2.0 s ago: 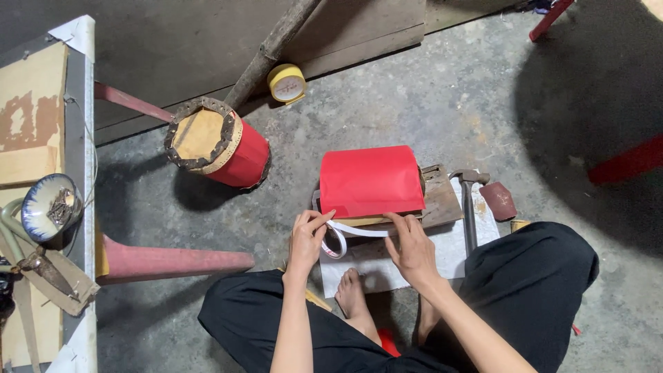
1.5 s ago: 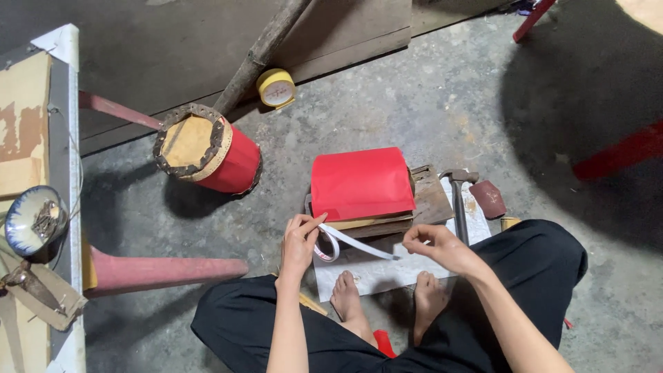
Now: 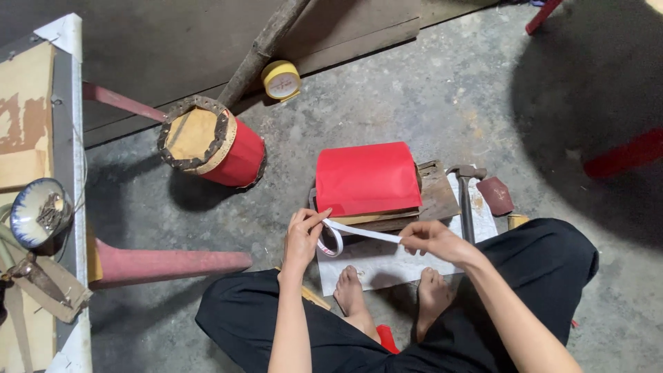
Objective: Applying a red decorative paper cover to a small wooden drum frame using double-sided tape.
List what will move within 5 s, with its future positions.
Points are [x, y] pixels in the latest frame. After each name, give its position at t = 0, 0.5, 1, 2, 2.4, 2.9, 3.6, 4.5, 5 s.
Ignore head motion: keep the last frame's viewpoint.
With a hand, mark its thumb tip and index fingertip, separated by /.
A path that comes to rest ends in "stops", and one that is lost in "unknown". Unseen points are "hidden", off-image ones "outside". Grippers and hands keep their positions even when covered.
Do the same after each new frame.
right hand: [402, 242]/[401, 247] [420, 219]/[416, 218] [422, 204]/[421, 195] [418, 201]/[421, 197] [419, 201]/[421, 198] [418, 200]/[421, 197] [418, 200]/[421, 197] [422, 201]/[423, 198] [421, 200]/[420, 203]

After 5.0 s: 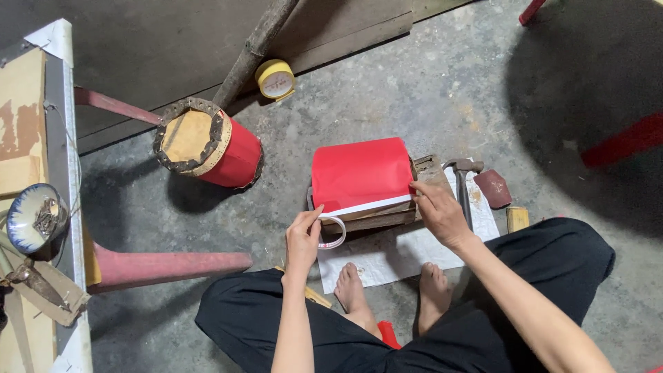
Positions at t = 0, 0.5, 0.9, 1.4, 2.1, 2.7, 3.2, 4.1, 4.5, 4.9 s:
white double-sided tape roll: [330, 231] [330, 232] [330, 233] [330, 232] [330, 233] [328, 231] [327, 229] [318, 232] stops
left hand: [317, 224]/[324, 205] [317, 224]/[324, 206] [317, 223]/[324, 205] [317, 223]/[324, 205] [317, 223]/[324, 206] [316, 224]/[324, 206] [314, 224]/[322, 205] [321, 215]/[320, 205] [322, 218]/[315, 208] [322, 219]/[315, 218]
right hand: [417, 195]/[416, 198] [422, 199]/[420, 202] [421, 197]/[418, 195] [422, 200]/[418, 196] [420, 201]/[420, 197] [418, 215]/[416, 214] [416, 218]/[415, 217] stops

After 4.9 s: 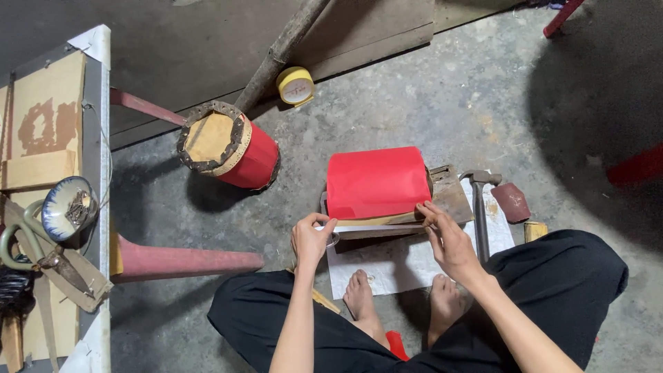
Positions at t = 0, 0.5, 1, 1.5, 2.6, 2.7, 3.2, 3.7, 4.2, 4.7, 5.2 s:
white double-sided tape roll: [326, 235] [331, 241] [335, 242] stops
right hand: [428, 227]/[425, 227] [430, 221]/[426, 221] [431, 217]/[429, 215] [432, 214]/[431, 212] [428, 212]/[430, 208] stops

